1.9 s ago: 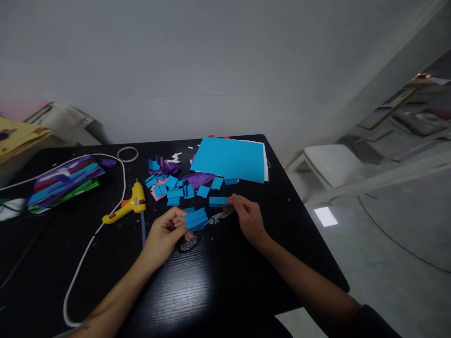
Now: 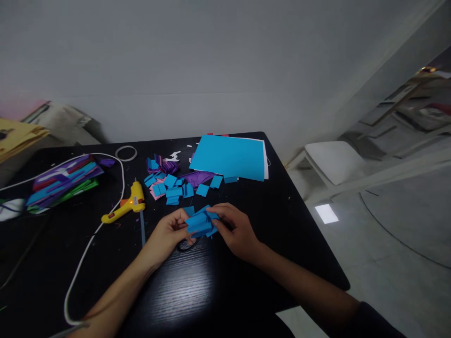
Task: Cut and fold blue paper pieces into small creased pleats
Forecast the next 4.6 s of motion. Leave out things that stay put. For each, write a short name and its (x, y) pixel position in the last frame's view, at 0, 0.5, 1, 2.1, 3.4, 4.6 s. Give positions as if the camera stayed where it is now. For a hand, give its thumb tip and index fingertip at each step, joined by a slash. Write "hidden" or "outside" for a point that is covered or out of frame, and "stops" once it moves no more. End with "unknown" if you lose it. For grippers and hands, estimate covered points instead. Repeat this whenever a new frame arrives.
stack of folded blue paper pieces: (198, 223) (201, 227) (200, 229) (204, 238) (194, 224) (196, 227)
creased blue paper piece: (216, 181) (216, 181) (216, 181) (216, 181) (208, 205) hidden
left hand: (201, 227)/(188, 229) (201, 228)/(187, 227) (200, 226)/(195, 219) (200, 234)/(201, 231) (191, 223)/(187, 226) (198, 225)/(190, 220)
right hand: (214, 221)/(206, 209) (214, 219)/(204, 215) (208, 222)/(201, 219) (206, 238)/(205, 229) (218, 198)/(212, 203) (206, 224)/(201, 218)

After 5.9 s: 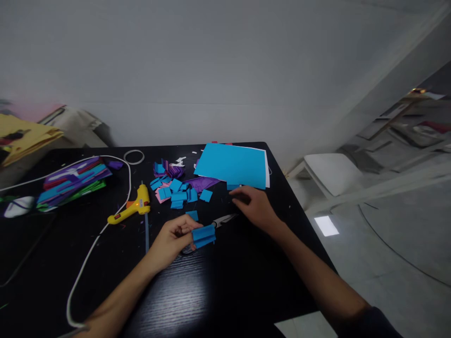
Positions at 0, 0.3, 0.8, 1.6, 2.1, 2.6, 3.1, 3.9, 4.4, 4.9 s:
stack of folded blue paper pieces: (204, 236) (203, 235) (199, 230) (200, 228) (198, 226) (202, 227) (203, 229) (202, 232) (208, 239) (208, 240)
creased blue paper piece: (233, 186) (232, 187) (227, 204) (218, 222) (218, 220) (213, 223) (212, 225) hidden hidden hidden
left hand: (203, 232)/(202, 232) (202, 232)/(200, 231) (199, 228)/(195, 227) (199, 228)/(193, 226) (200, 225)/(192, 226) (203, 225)/(195, 229) (204, 227)/(193, 227) (202, 227)/(198, 223) (203, 238)/(203, 233) (205, 238)/(201, 238)
right hand: (232, 200)/(227, 195) (237, 191)/(229, 182) (234, 204)/(228, 206) (222, 220)/(225, 218) (218, 217)/(215, 213) (216, 221)/(212, 217) (213, 228)/(210, 217) (208, 236)/(206, 223) (209, 235)/(208, 228) (209, 236)/(207, 229)

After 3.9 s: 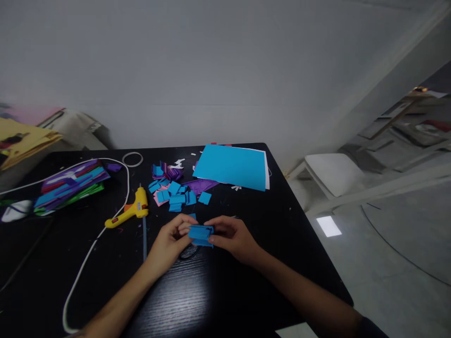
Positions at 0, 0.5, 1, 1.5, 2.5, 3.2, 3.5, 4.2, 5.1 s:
stack of folded blue paper pieces: (201, 236) (207, 243) (207, 244) (209, 246) (205, 242) (205, 243) (207, 241) (206, 243) (202, 243)
left hand: (200, 231)/(197, 226) (202, 242)/(202, 237) (203, 242)/(199, 241) (202, 245)/(205, 241) (206, 239)/(201, 240) (203, 235)/(195, 242) (204, 235)/(200, 243) (204, 240)/(198, 247) (196, 242)/(192, 241)
right hand: (207, 240)/(204, 226) (208, 239)/(206, 232) (207, 240)/(206, 233) (209, 244)/(210, 234) (214, 237)/(207, 238) (202, 262)/(205, 242) (204, 252)/(206, 242) (213, 240)/(206, 230) (194, 206)/(191, 198)

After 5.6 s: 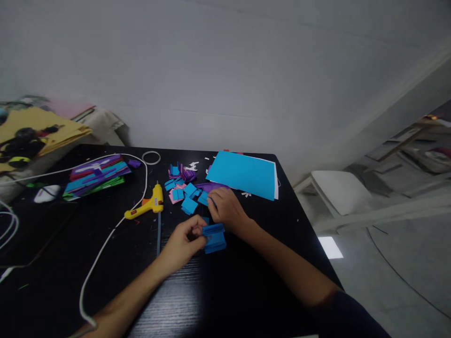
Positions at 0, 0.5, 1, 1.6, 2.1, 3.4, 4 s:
stack of folded blue paper pieces: (214, 238) (208, 229) (209, 228) (210, 229) (210, 228) (206, 239) (207, 244)
creased blue paper piece: (204, 198) (226, 208) (220, 221) (217, 222) (217, 220) hidden hidden
left hand: (209, 238)/(205, 235) (207, 228)/(201, 228) (203, 225)/(204, 222) (207, 228)/(203, 224) (206, 227)/(201, 225) (209, 235)/(205, 235) (208, 241)/(205, 238)
right hand: (208, 200)/(206, 203) (232, 211)/(227, 207) (222, 222)/(218, 210) (221, 223)/(221, 211) (222, 220)/(221, 214) (210, 220)/(207, 216) (204, 200)/(199, 199)

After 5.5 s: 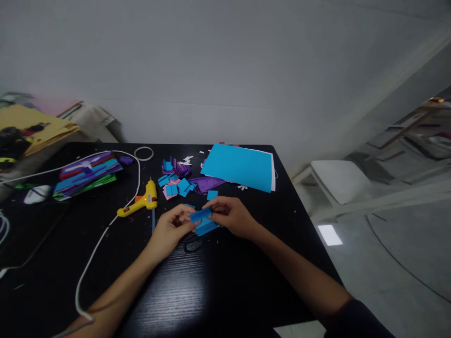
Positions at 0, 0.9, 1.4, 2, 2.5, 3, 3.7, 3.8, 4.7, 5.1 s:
stack of folded blue paper pieces: (204, 223) (202, 227) (201, 229) (201, 229) (199, 224) (189, 214) (194, 214) (195, 214) (199, 228) (218, 254)
creased blue paper piece: (184, 185) (184, 185) (184, 185) (198, 177) (213, 186) (210, 198) (202, 209) (202, 209) hidden hidden
left hand: (201, 221)/(196, 217) (201, 224)/(196, 224) (200, 227)/(194, 225) (200, 227)/(193, 225) (198, 223)/(192, 221) (188, 212)/(182, 214) (196, 213)/(188, 212) (196, 213)/(188, 212) (201, 224)/(198, 224) (215, 265)/(211, 248)
right hand: (207, 218)/(202, 210) (208, 222)/(202, 214) (190, 189)/(188, 185) (208, 179)/(204, 179) (221, 182)/(216, 191) (209, 201)/(206, 192) (206, 204)/(201, 199) (205, 203)/(202, 198) (204, 225)/(200, 220) (219, 247)/(216, 241)

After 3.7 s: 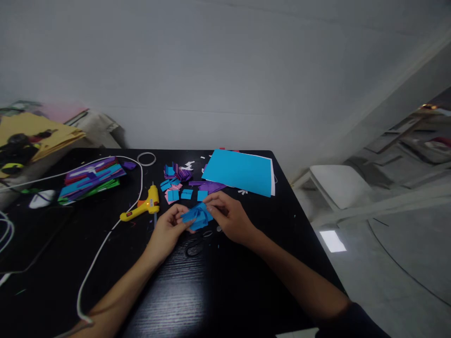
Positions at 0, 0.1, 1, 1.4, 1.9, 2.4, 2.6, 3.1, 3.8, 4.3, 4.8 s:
stack of folded blue paper pieces: (196, 219) (197, 219) (201, 232) (220, 258) (222, 274) (249, 206) (248, 201) (217, 238) (213, 245) (210, 245) (213, 242)
left hand: (198, 217)/(190, 217) (198, 217)/(190, 216) (202, 228)/(199, 228) (216, 269)/(213, 252) (215, 291)/(211, 263) (198, 222)/(194, 227) (179, 205)/(175, 205) (206, 250)/(211, 222) (210, 236)/(209, 237) (210, 232)/(204, 229) (208, 226)/(204, 231)
right hand: (207, 208)/(203, 203) (207, 208)/(203, 203) (205, 229)/(202, 224) (221, 252)/(218, 245) (225, 267)/(220, 259) (245, 210)/(243, 205) (246, 204)/(244, 199) (220, 237)/(222, 230) (223, 246)/(220, 234) (220, 259)/(218, 240) (219, 259)/(221, 239)

